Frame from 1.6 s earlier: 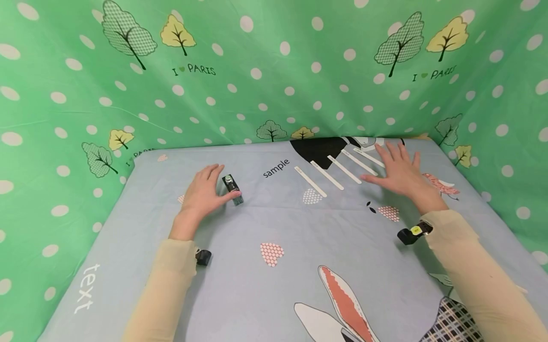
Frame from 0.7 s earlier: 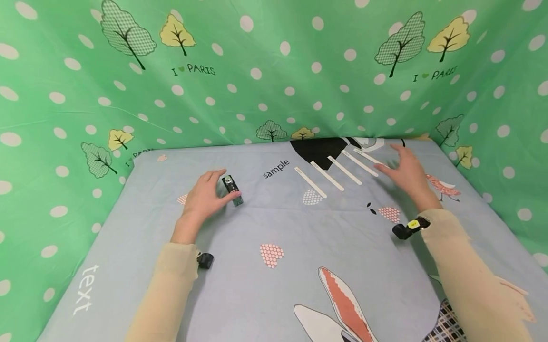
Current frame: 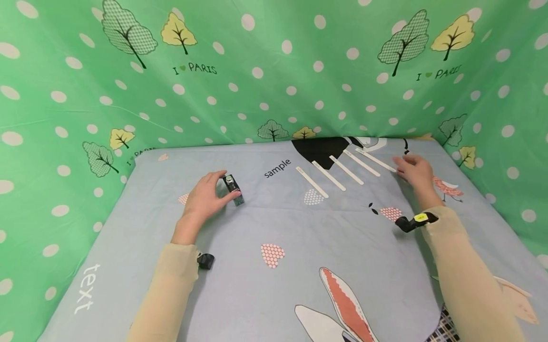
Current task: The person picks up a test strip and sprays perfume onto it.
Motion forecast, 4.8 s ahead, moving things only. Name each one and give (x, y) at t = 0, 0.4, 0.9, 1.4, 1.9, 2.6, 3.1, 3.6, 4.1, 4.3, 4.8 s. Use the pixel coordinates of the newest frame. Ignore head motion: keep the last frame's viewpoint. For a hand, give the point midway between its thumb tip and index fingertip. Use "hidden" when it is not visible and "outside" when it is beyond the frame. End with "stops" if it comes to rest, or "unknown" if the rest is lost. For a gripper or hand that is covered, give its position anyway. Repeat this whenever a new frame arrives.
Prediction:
dark glass perfume bottle: (233, 188) (234, 188) (234, 189) (234, 188) (234, 188) (233, 186) (233, 179) (229, 175) stops
white paper test strip: (375, 160) (375, 160) (377, 160) (377, 158) (379, 156) (364, 152) (348, 152) (338, 152) (327, 155) (323, 155) (315, 156)
left hand: (228, 181) (228, 182) (229, 183) (227, 186) (228, 186) (228, 181) (227, 175) (223, 171) (225, 166) stops
right hand: (399, 155) (397, 167) (395, 170) (394, 170) (395, 166) (381, 163) (366, 163) (356, 163) (346, 164) (342, 165) (334, 165)

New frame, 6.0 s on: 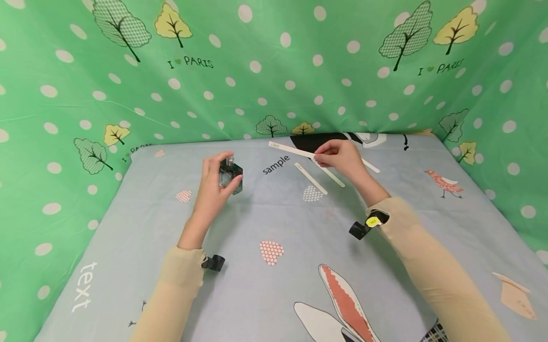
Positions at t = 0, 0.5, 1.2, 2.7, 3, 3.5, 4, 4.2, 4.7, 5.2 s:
white paper test strip: (293, 150) (289, 148) (303, 144) (349, 144) (362, 147) (383, 155) (398, 160) (405, 161) (418, 163) (416, 163)
left hand: (232, 164) (229, 165) (231, 164) (224, 166) stops
right hand: (314, 155) (310, 154) (323, 151) (368, 152) (380, 156) (400, 163) (417, 169) (425, 172) (440, 173) (450, 170)

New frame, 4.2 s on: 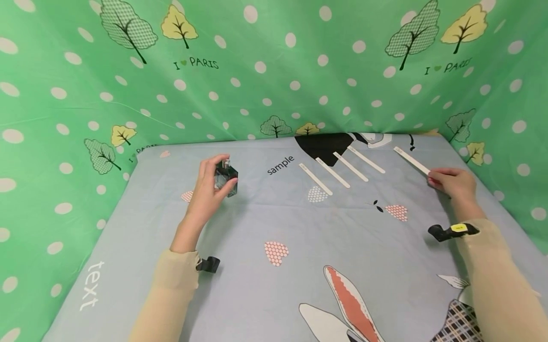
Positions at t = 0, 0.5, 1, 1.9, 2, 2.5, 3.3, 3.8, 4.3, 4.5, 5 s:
white paper test strip: (413, 161) (426, 163) stops
white paper test strip: (366, 160) (366, 160) (366, 160) (366, 160) (366, 160) (366, 160) (366, 160) (373, 159) (374, 161) (372, 162) (354, 148)
right hand: (432, 172) (448, 174) (457, 170) (426, 159) (422, 159) (404, 160) (388, 165) (383, 170) (383, 171) (383, 171) (368, 159)

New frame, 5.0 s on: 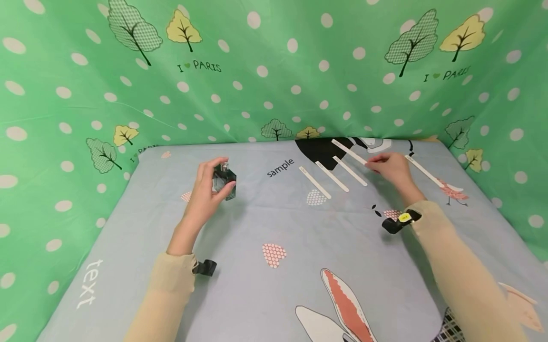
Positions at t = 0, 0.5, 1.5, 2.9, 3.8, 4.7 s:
white paper test strip: (350, 152) (319, 147) (292, 153) (303, 151) (334, 155) (360, 158)
right hand: (367, 163) (338, 156) (312, 161) (322, 160) (351, 165) (375, 170)

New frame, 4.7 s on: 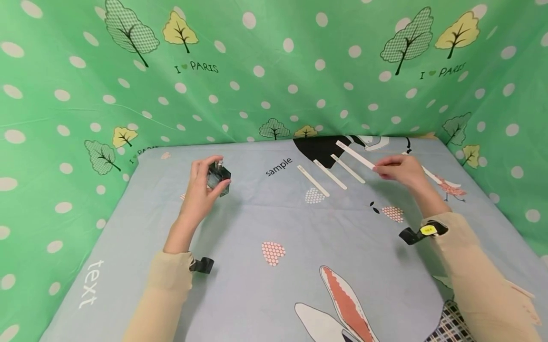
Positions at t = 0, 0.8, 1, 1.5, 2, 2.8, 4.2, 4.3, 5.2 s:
white paper test strip: (357, 156) (386, 160) (395, 163) (408, 170) (409, 172) (409, 173) stops
right hand: (372, 168) (403, 172) (412, 175) (424, 181) (427, 182) (420, 183) (367, 178) (366, 179) (363, 183)

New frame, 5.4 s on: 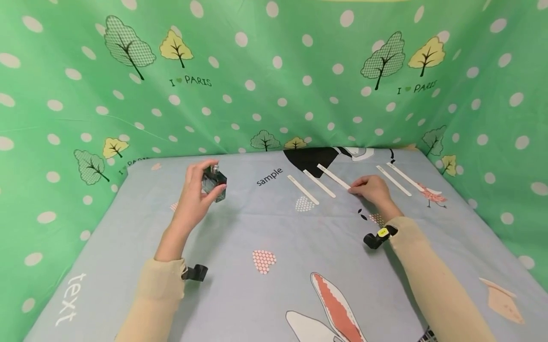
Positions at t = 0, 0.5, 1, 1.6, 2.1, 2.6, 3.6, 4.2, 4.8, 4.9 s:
dark glass perfume bottle: (214, 182) (212, 185) (212, 188) (212, 190) (214, 190) (217, 190) (210, 192) (207, 193) stops
white paper test strip: (334, 177) (331, 170) (313, 169) (303, 167) (290, 167) (283, 166) (292, 165) (312, 165) (332, 169) (335, 169)
left hand: (216, 173) (214, 176) (214, 179) (215, 182) (218, 180) (220, 181) (213, 182) (208, 184) stops
right hand: (350, 189) (346, 183) (330, 178) (321, 176) (310, 175) (304, 175) (313, 173) (330, 175) (349, 179) (353, 180)

